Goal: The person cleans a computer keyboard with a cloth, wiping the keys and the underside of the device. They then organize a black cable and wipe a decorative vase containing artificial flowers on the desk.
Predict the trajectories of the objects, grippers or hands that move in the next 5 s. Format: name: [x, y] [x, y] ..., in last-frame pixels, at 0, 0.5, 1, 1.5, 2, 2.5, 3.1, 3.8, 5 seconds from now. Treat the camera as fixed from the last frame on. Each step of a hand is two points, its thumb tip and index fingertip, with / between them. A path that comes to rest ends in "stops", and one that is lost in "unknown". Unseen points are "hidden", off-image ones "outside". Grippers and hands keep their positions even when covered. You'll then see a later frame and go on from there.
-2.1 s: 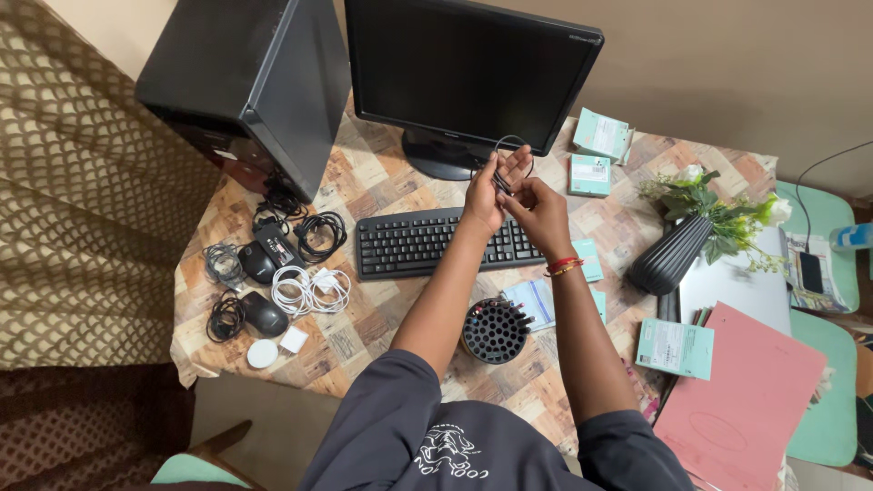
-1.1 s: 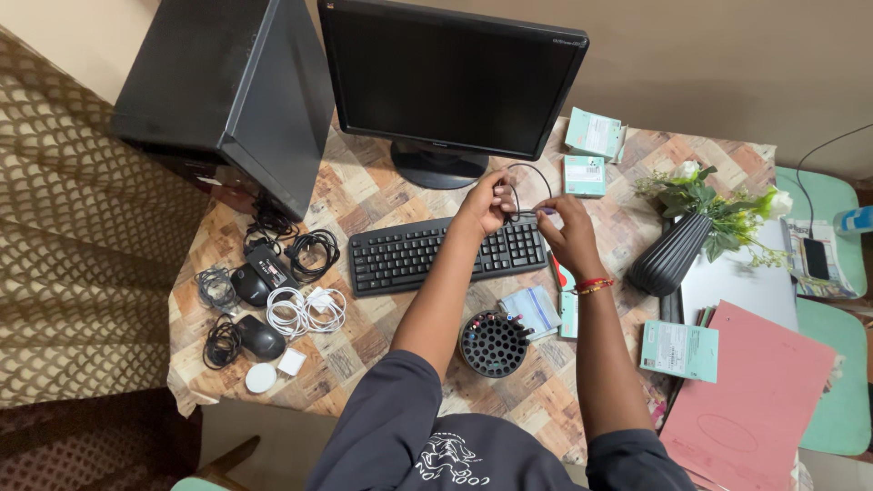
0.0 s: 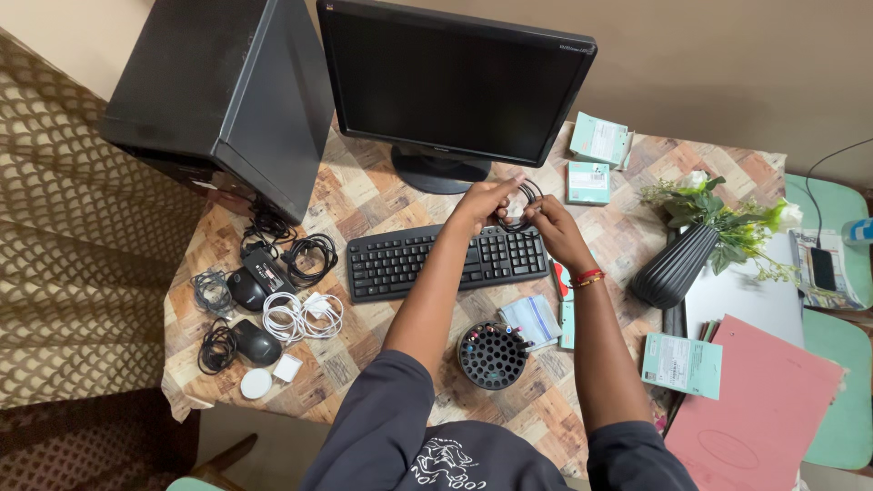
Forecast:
coiled black keyboard cable: [518, 205] [506, 192] [513, 190] [510, 187] [526, 189] [521, 194] [512, 191] stops
left hand: [521, 176]/[514, 197] [485, 160]/[495, 170] [488, 162]/[491, 178] [484, 158]/[491, 170] [509, 163]/[514, 174] [498, 167]/[505, 179] [482, 167]/[496, 169] [500, 170]/[509, 177] [498, 177]/[503, 183]
right hand: [530, 212]/[527, 220] [526, 214]/[525, 209] [545, 195]/[537, 195] [521, 206]/[522, 195] [521, 199]/[542, 194] [526, 194]/[520, 203] [534, 206]/[533, 205] [541, 197]/[541, 198] [542, 191]/[548, 182]

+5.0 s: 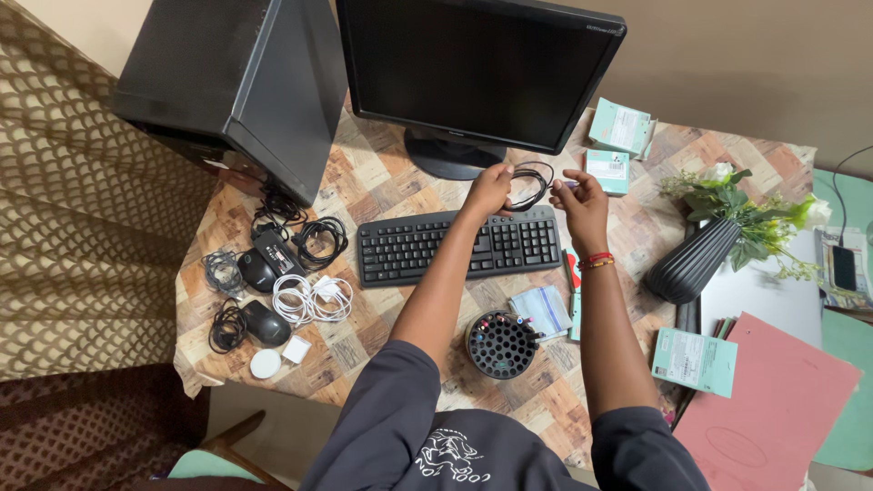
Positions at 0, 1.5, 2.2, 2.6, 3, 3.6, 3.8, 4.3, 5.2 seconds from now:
coiled black keyboard cable: [528, 187] [498, 216] [490, 208] [490, 208] [490, 208] [490, 208] [490, 208] [490, 208] [471, 199]
black computer keyboard: [454, 245] [454, 245] [461, 246] [459, 248] [461, 245] [453, 231] [448, 225] [430, 226] [421, 216]
left hand: [513, 167]/[518, 174] [490, 213]/[475, 212] [455, 230]/[425, 222] [415, 245]/[367, 234] [408, 237]/[362, 227] [393, 205]/[351, 195] [386, 194]/[343, 183] [378, 190]/[330, 176] [447, 217]/[430, 193]
right hand: [558, 184]/[565, 175] [517, 194]/[508, 185] [530, 223]/[553, 209] [527, 227]/[553, 209] [529, 224]/[553, 208] [517, 220]/[547, 207] [508, 221]/[541, 208] [481, 219]/[516, 210] [464, 254]/[510, 212]

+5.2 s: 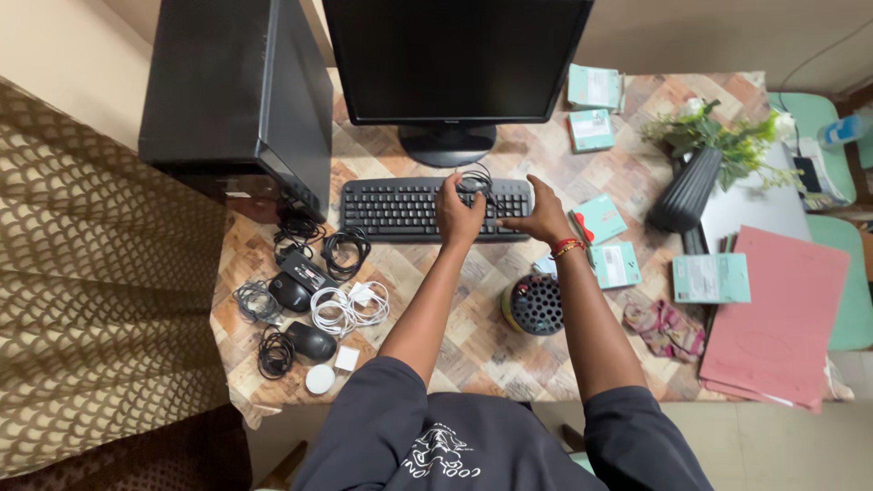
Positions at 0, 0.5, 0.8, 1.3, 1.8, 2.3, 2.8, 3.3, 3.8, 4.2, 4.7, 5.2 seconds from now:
black ribbed vase with artificial flowers: [687, 188] [687, 188] [687, 188] [687, 188] [687, 188] [687, 188] [687, 188] [687, 188] [687, 188] [705, 185] [703, 179] [698, 183]
left hand: [479, 193]/[458, 174] [577, 226]/[565, 207] [647, 247]/[637, 231] [737, 288]/[727, 275] [740, 289]/[728, 280] [727, 273]/[713, 263] [759, 249]/[742, 242] [787, 234]/[764, 226] [792, 211]/[769, 205] [770, 198]/[741, 190] [770, 194]/[731, 176] [756, 168]/[723, 168]
right hand: [501, 225]/[532, 176] [575, 235]/[602, 204] [643, 253]/[659, 229] [736, 297]/[738, 285] [742, 299]/[742, 288] [749, 276]/[755, 265] [777, 254]/[779, 241] [803, 232]/[805, 217] [793, 214]/[799, 201] [774, 200]/[787, 189] [767, 184]/[779, 183] [769, 166]/[767, 175]

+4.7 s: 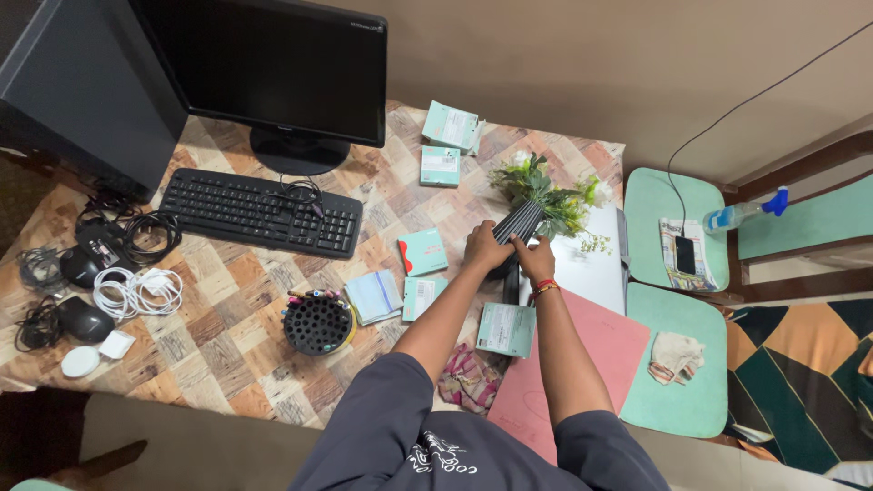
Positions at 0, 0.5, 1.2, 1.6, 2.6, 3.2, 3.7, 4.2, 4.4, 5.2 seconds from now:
black ribbed vase with artificial flowers: [516, 228] [515, 232] [513, 234] [504, 246] [486, 263] [444, 270] [400, 255] [355, 228] [344, 225] [364, 220]
left hand: [513, 246]/[491, 224] [513, 220]/[495, 216] [506, 221]/[499, 216] [491, 233]/[491, 234] [465, 267]/[460, 258] [430, 285]/[418, 268] [348, 273]/[347, 259] [255, 247]/[262, 236] [229, 243]/[239, 231] [250, 230]/[265, 221]
right hand: [512, 236]/[538, 239] [519, 219]/[534, 230] [513, 226]/[524, 233] [493, 252]/[512, 246] [462, 284]/[489, 274] [414, 302]/[434, 270] [355, 300]/[371, 272] [350, 273]/[345, 262] [347, 280]/[344, 273] [336, 323]/[343, 310]

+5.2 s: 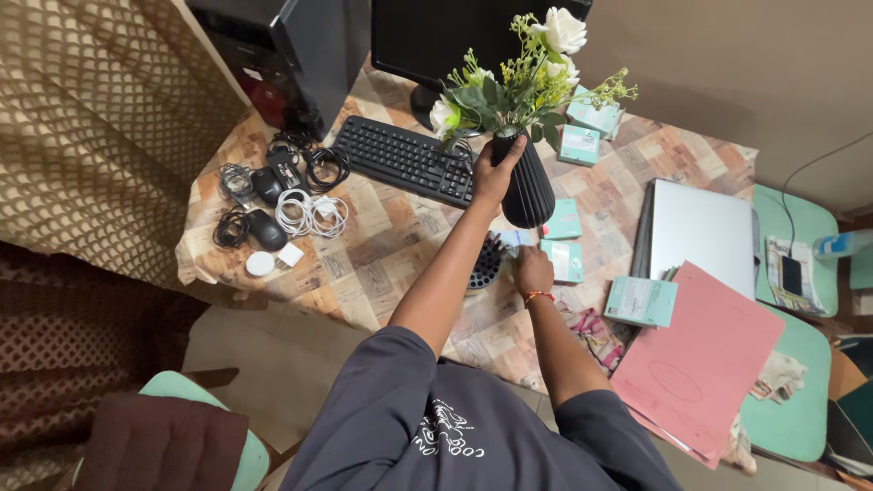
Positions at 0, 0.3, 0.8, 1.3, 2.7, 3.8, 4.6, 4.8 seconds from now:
black ribbed vase with artificial flowers: [524, 180] [560, 195] [589, 266] [576, 301] [583, 323] [573, 319] [571, 325] [573, 328]
light blue cleaning cloth: [517, 244] [540, 254] [552, 309] [576, 325] [606, 303] [588, 312] [579, 320] [580, 336]
left hand: [521, 141]/[516, 141] [558, 155]/[553, 153] [592, 231]/[585, 226] [586, 270]/[572, 259] [600, 298]/[575, 289] [599, 295]/[572, 279] [593, 297]/[576, 287] [590, 296]/[570, 284]
right hand: [512, 259]/[518, 249] [550, 256]/[556, 255] [578, 300]/[570, 300] [599, 314]/[589, 320] [612, 330]/[628, 316] [594, 342]/[611, 317] [580, 345]/[600, 327] [581, 367]/[601, 341]

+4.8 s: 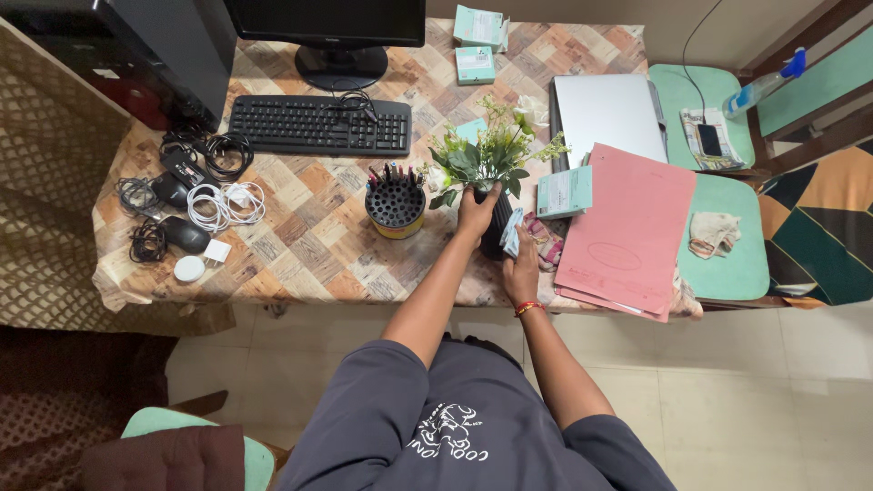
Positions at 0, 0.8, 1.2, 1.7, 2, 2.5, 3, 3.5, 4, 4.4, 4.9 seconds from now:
light blue cleaning cloth: [511, 233] [505, 205] [504, 209] [503, 207] [501, 207] [503, 213] [505, 215] [500, 216] [502, 202] [497, 221] [498, 209]
left hand: [499, 185]/[483, 183] [498, 189]/[486, 183] [496, 187]/[483, 179] [497, 186]/[484, 178] [497, 186]/[485, 180] [506, 191]/[487, 181] [504, 192]/[485, 181] [497, 187]/[478, 173] [499, 186]/[476, 172] [499, 185]/[471, 167] [498, 185]/[479, 166]
right hand: [509, 255]/[518, 225] [512, 206]/[501, 218] [528, 205]/[522, 206] [507, 211]/[510, 198] [505, 202]/[507, 191] [507, 214]/[511, 198] [510, 214]/[511, 201] [507, 211]/[511, 201] [512, 194]/[506, 189] [503, 216]/[510, 204] [509, 196]/[512, 188]

